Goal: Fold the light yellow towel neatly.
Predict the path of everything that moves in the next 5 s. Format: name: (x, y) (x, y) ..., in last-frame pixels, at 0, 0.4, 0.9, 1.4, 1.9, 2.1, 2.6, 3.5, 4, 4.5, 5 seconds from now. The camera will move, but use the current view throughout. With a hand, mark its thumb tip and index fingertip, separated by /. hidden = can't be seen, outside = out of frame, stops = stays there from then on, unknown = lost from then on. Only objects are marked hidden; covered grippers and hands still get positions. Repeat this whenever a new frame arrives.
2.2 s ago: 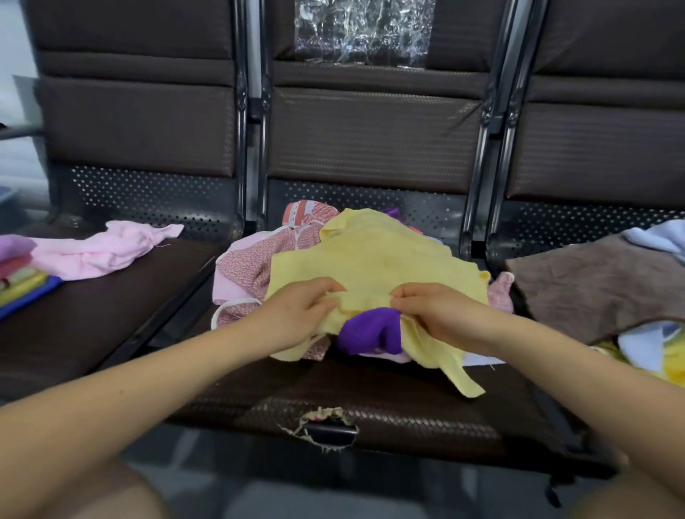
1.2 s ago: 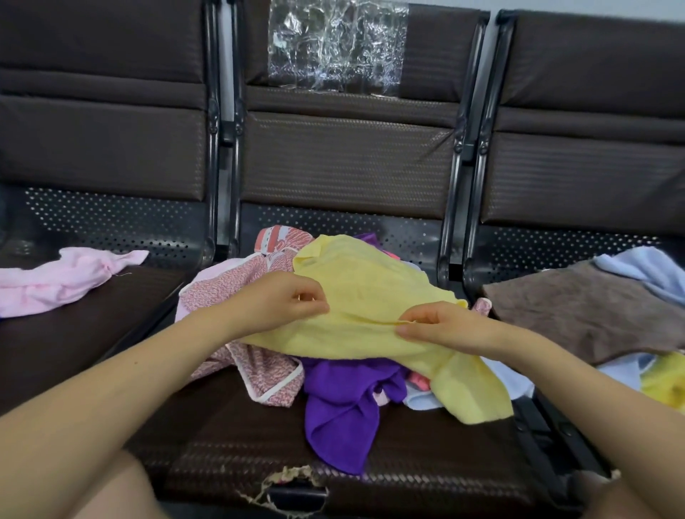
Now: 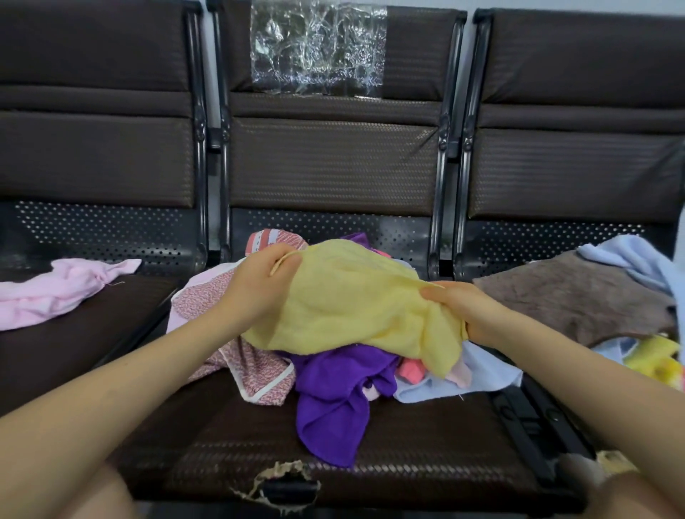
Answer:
light yellow towel: (359, 303) (363, 384) (351, 363) (352, 365) (349, 371) (349, 372) (349, 375) (348, 364) (359, 259) (356, 213) (333, 348)
left hand: (296, 253)/(297, 267) (297, 379)/(293, 395) (244, 251)/(243, 273) (291, 286)/(286, 295) (273, 304)/(270, 314) (260, 308)/(253, 321) (248, 317)/(245, 334) (258, 277)/(251, 283) (201, 74)/(214, 82) outside (211, 215)/(208, 232)
right hand: (416, 293)/(410, 292) (434, 389)/(464, 404) (429, 292)/(442, 310) (404, 283)/(400, 287) (388, 278)/(382, 283) (400, 277)/(403, 288) (411, 282)/(425, 296) (452, 268)/(451, 282) (551, 73)/(531, 97) outside (457, 202)/(448, 214)

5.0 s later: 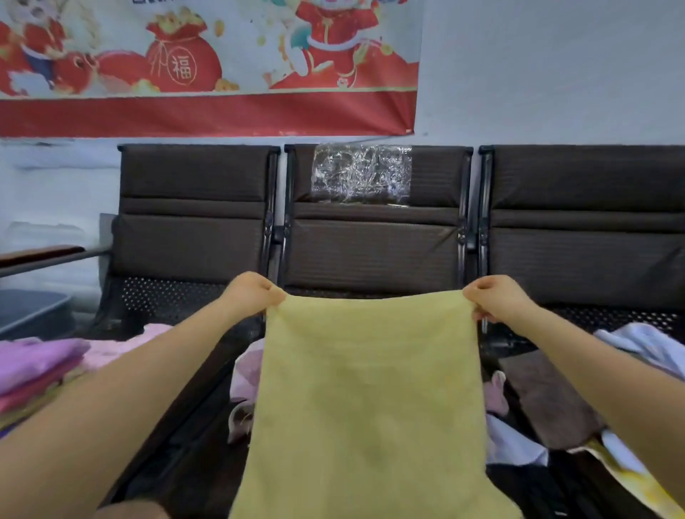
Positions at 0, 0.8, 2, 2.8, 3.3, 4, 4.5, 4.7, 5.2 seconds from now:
light yellow towel: (369, 407) (372, 437) (365, 394) (372, 407) (364, 411) (371, 395) (370, 393) (373, 393) (393, 407)
left hand: (282, 294)/(278, 306) (321, 335)/(322, 337) (354, 430)/(330, 438) (270, 408)/(276, 414) (284, 378)/(282, 386) (290, 357)/(281, 364) (300, 366)/(298, 374) (305, 366)/(302, 373) (299, 371)/(305, 381)
right hand: (468, 289)/(462, 298) (414, 346)/(411, 349) (388, 436)/(398, 445) (460, 404)/(455, 424) (452, 364)/(442, 376) (436, 364)/(449, 380) (433, 370)/(439, 379) (433, 374)/(432, 377) (478, 350)/(479, 364)

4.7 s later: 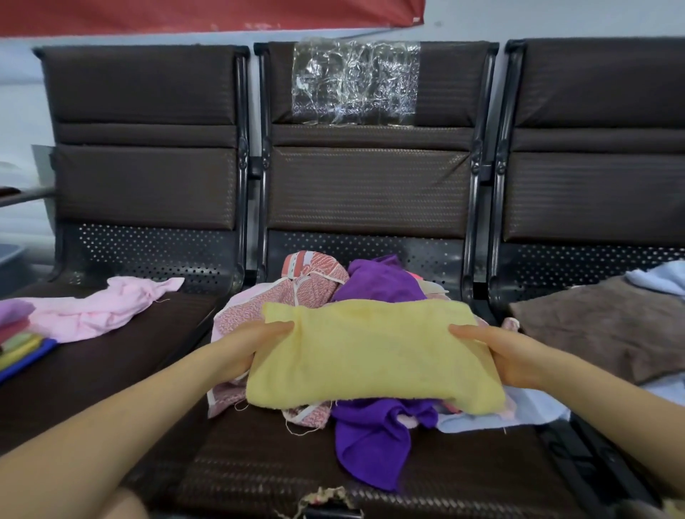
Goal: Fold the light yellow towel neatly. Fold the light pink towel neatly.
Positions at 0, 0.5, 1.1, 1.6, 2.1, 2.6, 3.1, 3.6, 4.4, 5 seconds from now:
light yellow towel: (375, 351) (398, 364) (354, 387) (362, 380) (340, 376) (333, 360) (133, 310) outside outside (30, 284)
light pink towel: (98, 309) (98, 309) (98, 309) (98, 309) (98, 309) (98, 309) (98, 309) (98, 309) (122, 298) (183, 272)
left hand: (294, 324)/(292, 331) (288, 331)/(295, 340) (279, 334)/(288, 339) (338, 345)/(341, 340) (295, 355)/(285, 361) (285, 345)/(293, 350) (8, 286)/(13, 292) outside outside (75, 250)/(80, 279)
right hand: (446, 330)/(443, 331) (504, 302)/(501, 317) (327, 325)/(323, 333) (390, 342)/(408, 351) (358, 346)/(384, 345) (340, 344)/(335, 339) (105, 290)/(127, 289) outside (115, 311)/(135, 314) (181, 222)/(188, 233)

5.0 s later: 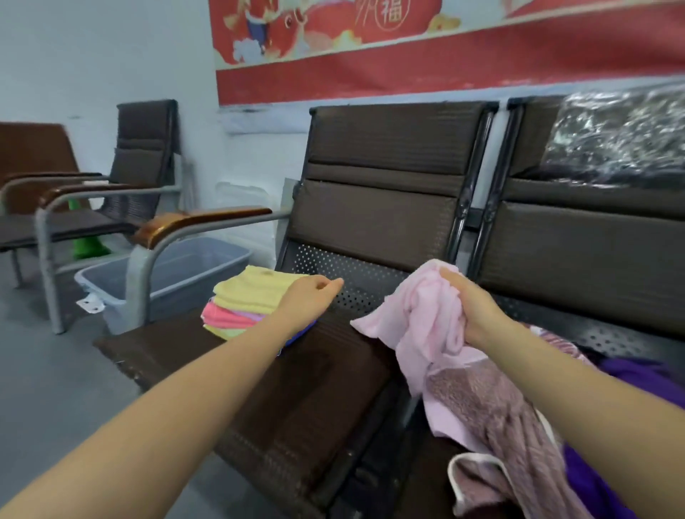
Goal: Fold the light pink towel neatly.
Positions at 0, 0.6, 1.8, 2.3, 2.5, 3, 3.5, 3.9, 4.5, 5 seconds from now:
light pink towel: (423, 321) outside outside outside outside outside outside outside outside outside
left hand: (341, 278)/(335, 303) (656, 404)/(680, 443) (580, 360)/(605, 365) (550, 436)/(534, 438) (541, 437)/(527, 440) outside (617, 404)/(627, 417) (674, 471)/(580, 470) (605, 250)/(579, 256) outside/(674, 498)
right hand: (435, 271)/(436, 282) outside outside outside outside outside outside outside outside outside

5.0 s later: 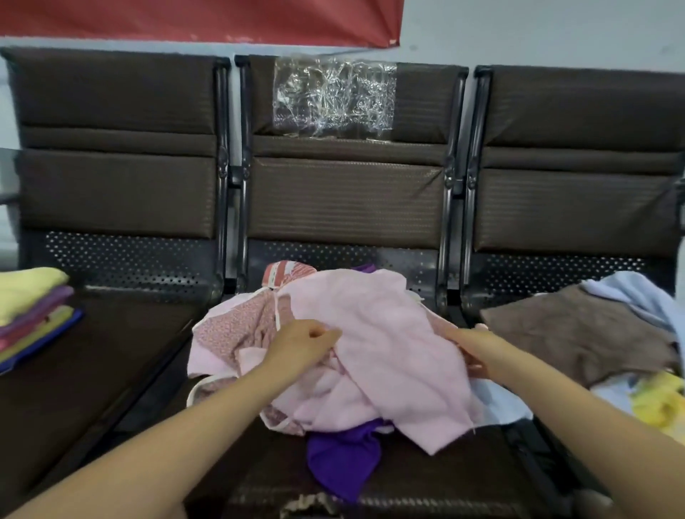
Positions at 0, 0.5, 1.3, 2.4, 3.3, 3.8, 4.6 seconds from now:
light pink towel: (380, 353) (370, 350) (375, 331) (338, 321) (366, 383) (344, 380) (342, 363)
left hand: (337, 327)/(324, 350) (374, 376)/(333, 409) (321, 265)/(334, 267) (302, 278)/(315, 296) (307, 354)/(288, 366) (277, 375)/(272, 364) (339, 421)/(336, 417)
right hand: (427, 323)/(444, 339) (421, 317)/(409, 314) (420, 275)/(421, 282) (382, 282)/(371, 285) (424, 359)/(439, 381) (403, 383)/(403, 374) (359, 419)/(363, 428)

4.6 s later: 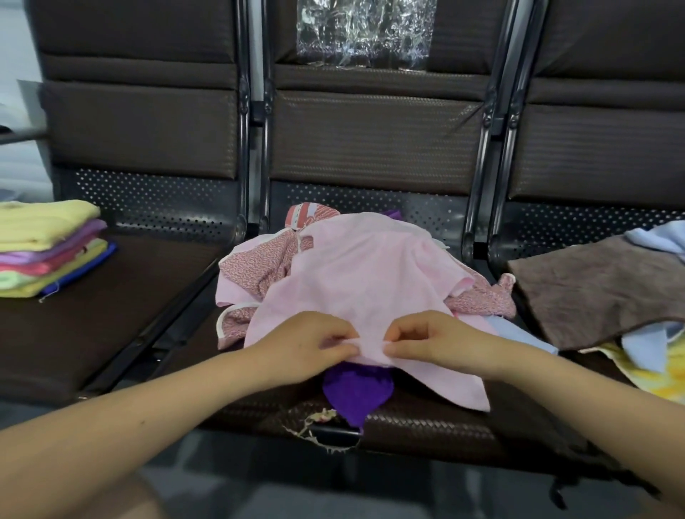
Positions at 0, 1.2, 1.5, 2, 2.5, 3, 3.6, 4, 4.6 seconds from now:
light pink towel: (366, 294) (374, 273) (379, 274) (384, 289) (396, 338) (397, 308) (389, 318) (388, 317) (390, 252)
left hand: (361, 347)/(357, 346) (312, 241)/(303, 259) (320, 252)/(318, 265) (327, 283)/(298, 301) (334, 326)/(320, 349) (364, 239)/(348, 246) (360, 245)/(350, 255) (345, 264)/(317, 265) (322, 150)/(324, 162)
right hand: (381, 347)/(385, 354) (451, 248)/(457, 266) (430, 264)/(432, 260) (438, 283)/(444, 292) (464, 306)/(443, 312) (486, 254)/(487, 272) (458, 282)/(470, 287) (465, 280)/(463, 288) (526, 147)/(532, 156)

